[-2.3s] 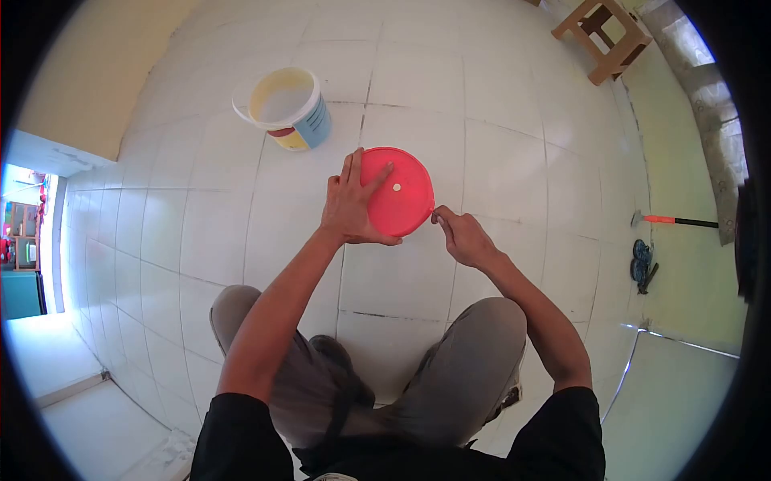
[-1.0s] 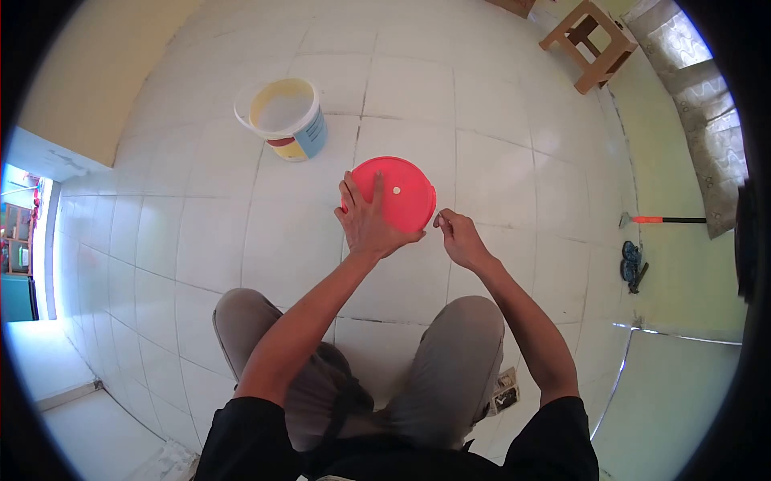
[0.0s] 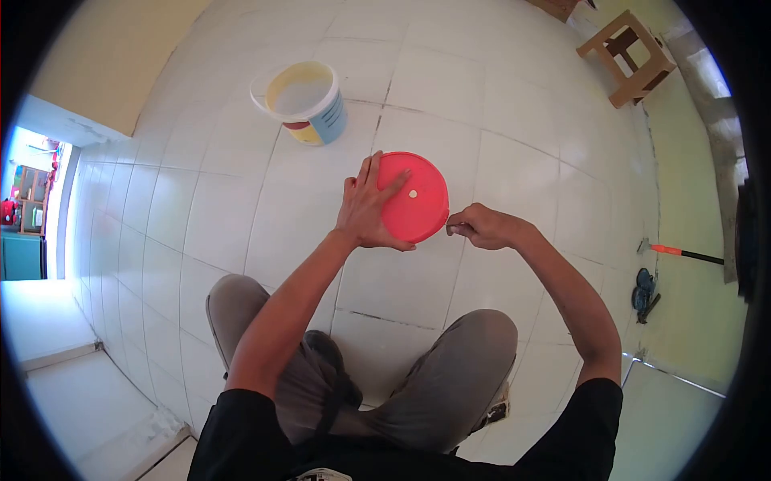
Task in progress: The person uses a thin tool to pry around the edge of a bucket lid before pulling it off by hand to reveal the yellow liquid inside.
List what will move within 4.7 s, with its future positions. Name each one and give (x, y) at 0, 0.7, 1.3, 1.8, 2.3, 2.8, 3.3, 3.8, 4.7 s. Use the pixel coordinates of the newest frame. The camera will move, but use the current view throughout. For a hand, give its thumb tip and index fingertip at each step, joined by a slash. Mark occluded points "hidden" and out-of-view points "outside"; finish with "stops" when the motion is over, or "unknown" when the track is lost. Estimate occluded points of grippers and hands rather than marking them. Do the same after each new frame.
thin metal prying tool: (454, 225) (445, 235) (449, 228) (448, 230) (448, 230) (444, 239) (440, 247) (432, 262) (443, 256)
left hand: (407, 245)/(408, 170) (408, 249)/(406, 172) (419, 245)/(403, 169) (423, 242)/(409, 163) (428, 242)/(406, 157) (429, 236)/(404, 153) (422, 250)/(419, 163) (424, 258)/(453, 188) (458, 204)/(449, 190)
right hand: (457, 229)/(455, 234) (442, 238)/(441, 238) (452, 235)/(450, 239) (450, 232)/(445, 232) (450, 231)/(447, 234) (452, 239)/(448, 238) (442, 252)/(436, 249) (435, 257)/(431, 262) (444, 255)/(448, 263)

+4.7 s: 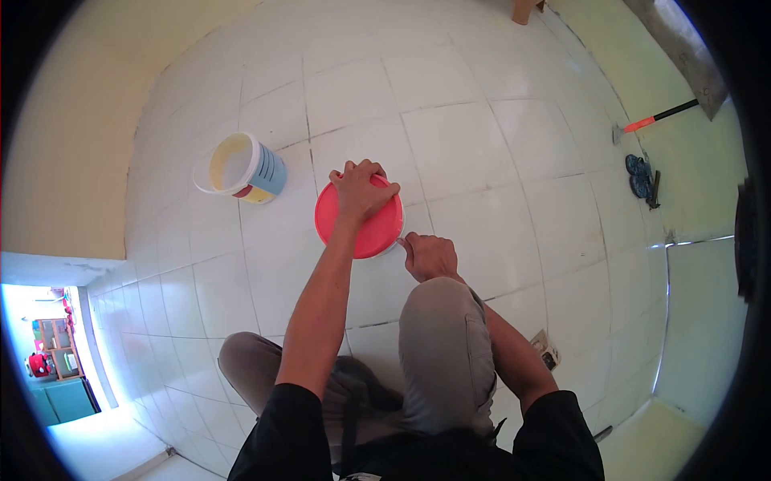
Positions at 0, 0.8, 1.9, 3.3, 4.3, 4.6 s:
thin metal prying tool: (404, 242) (415, 255) (411, 255) (407, 258) (411, 252) (414, 256)
left hand: (392, 190)/(380, 183) (404, 219)/(397, 208) (405, 218)/(397, 212) (391, 263)/(401, 202) (395, 261)/(399, 198) (396, 258)/(396, 194)
right hand: (403, 240)/(411, 246) (406, 252)/(414, 254) (409, 254)/(420, 257) (412, 262)/(417, 264) (418, 258)/(424, 258) (413, 256)/(424, 263)

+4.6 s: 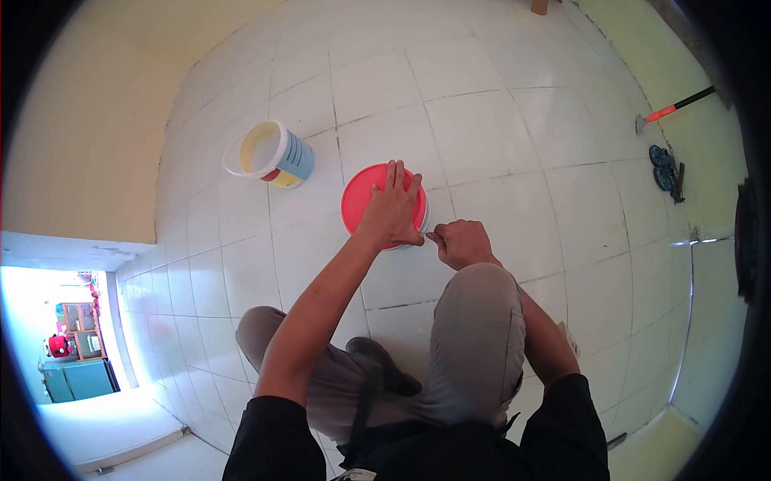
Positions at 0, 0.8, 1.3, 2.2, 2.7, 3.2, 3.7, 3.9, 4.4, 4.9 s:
thin metal prying tool: (431, 234) (432, 234) (432, 240) (432, 248) (420, 248) (424, 257) (420, 251) (423, 245) (435, 235) (435, 230)
left hand: (414, 236)/(414, 174) (410, 238)/(415, 179) (408, 241)/(414, 178) (398, 248)/(416, 174) (398, 250)/(406, 168) (396, 245)/(405, 167) (406, 242)/(402, 166) stops
right hand: (430, 235)/(442, 243) (436, 238)/(445, 244) (436, 243)/(444, 248) (434, 252)/(436, 254) (422, 259)/(421, 251) (422, 263)/(414, 265) (420, 255)/(412, 254) (424, 248)/(416, 247) (437, 234)/(431, 239) (431, 230)/(430, 234)

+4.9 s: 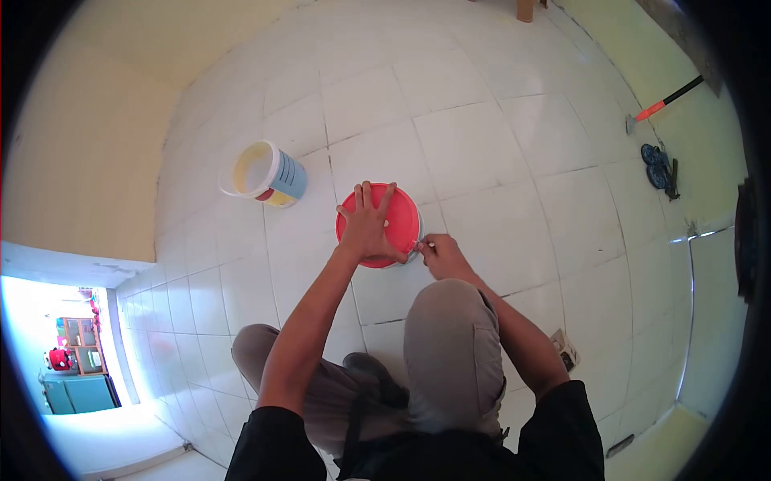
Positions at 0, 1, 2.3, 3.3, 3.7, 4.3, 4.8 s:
paint bucket with red lid: (378, 225) (377, 226) (376, 228) (375, 242) (375, 243) (373, 249) (374, 249)
thin metal prying tool: (424, 244) (422, 245) (427, 241) (438, 251) (446, 240) (444, 257) (443, 247)
left hand: (400, 260)/(390, 183) (398, 261)/(390, 186) (409, 255)/(391, 185) (408, 271)/(395, 204) (407, 270)/(395, 203) (399, 283)/(399, 216) (401, 279)/(399, 214)
right hand: (421, 244)/(419, 248) (429, 251)/(423, 246) (436, 252)/(433, 245) (434, 260)/(427, 248) (435, 244)/(428, 242) (433, 266)/(427, 257) (428, 253)/(425, 248)

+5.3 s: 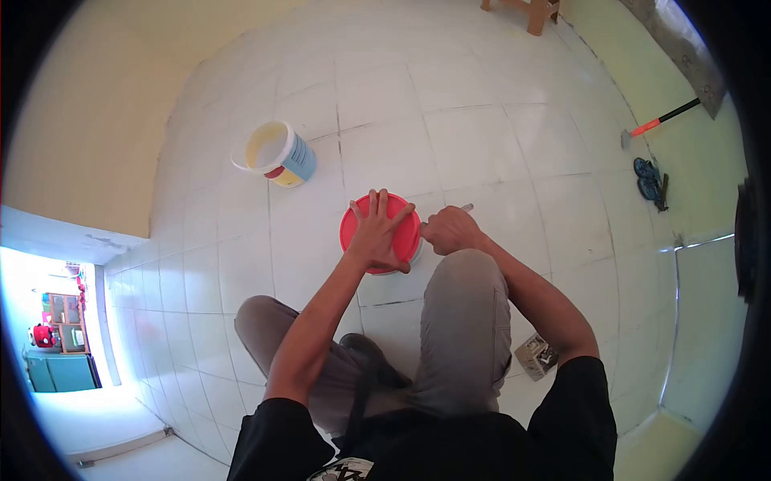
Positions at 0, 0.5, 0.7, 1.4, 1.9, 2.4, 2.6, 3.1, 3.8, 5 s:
paint bucket with red lid: (381, 233) (384, 233) (383, 233) (375, 244) (375, 246) (376, 246) (375, 248) (370, 253) (369, 253) (364, 257)
thin metal prying tool: (447, 219) (450, 238) (448, 241) (435, 232) (443, 244) (434, 251) (442, 247) (435, 242) (434, 249) (431, 250)
left hand: (402, 269)/(410, 204) (420, 252)/(399, 192) (419, 252)/(398, 194) (406, 269)/(396, 210) (413, 265)/(393, 206) (414, 261)/(390, 208) (412, 262)/(390, 208) (406, 272)/(389, 216) (403, 273)/(389, 219) (406, 266)/(366, 211)
right hand: (437, 236)/(433, 233) (437, 244)/(432, 237) (434, 246)/(430, 239) (429, 244)/(420, 244) (435, 253)/(426, 248) (432, 267)/(424, 251) (429, 260)/(422, 248) (430, 252)/(421, 249) (425, 254)/(418, 251) (421, 255)/(414, 251)

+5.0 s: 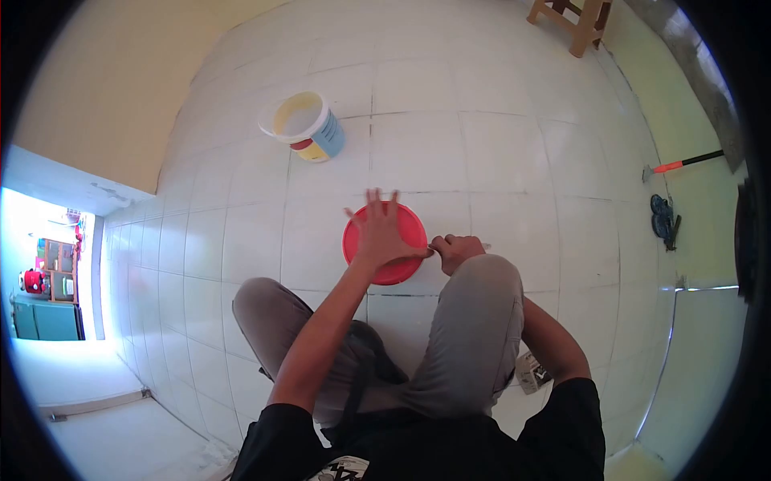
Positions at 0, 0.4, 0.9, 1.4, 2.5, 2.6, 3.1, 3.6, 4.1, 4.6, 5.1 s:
thin metal prying tool: (452, 247) (452, 250) (454, 242) (455, 234) (455, 229) (455, 234) (445, 245) (448, 240) (451, 203) (443, 240) (447, 237)
left hand: (426, 259)/(394, 196) (423, 258)/(387, 203) (424, 265)/(393, 207) (424, 264)/(393, 204) (423, 272)/(388, 204) (422, 275)/(375, 209) (400, 274)/(410, 195) (421, 250)/(384, 188) (423, 249)/(385, 188) (407, 272)/(401, 202) (416, 254)/(378, 197)
right hand: (442, 250)/(435, 245) (441, 256)/(434, 248) (440, 247)/(436, 244) (445, 245)/(442, 242) (442, 237)/(439, 234) (441, 239)/(438, 236) (435, 247)/(437, 246) (434, 240)/(433, 239) (437, 206)/(436, 206) (436, 239)/(435, 237) (437, 238)/(438, 239)

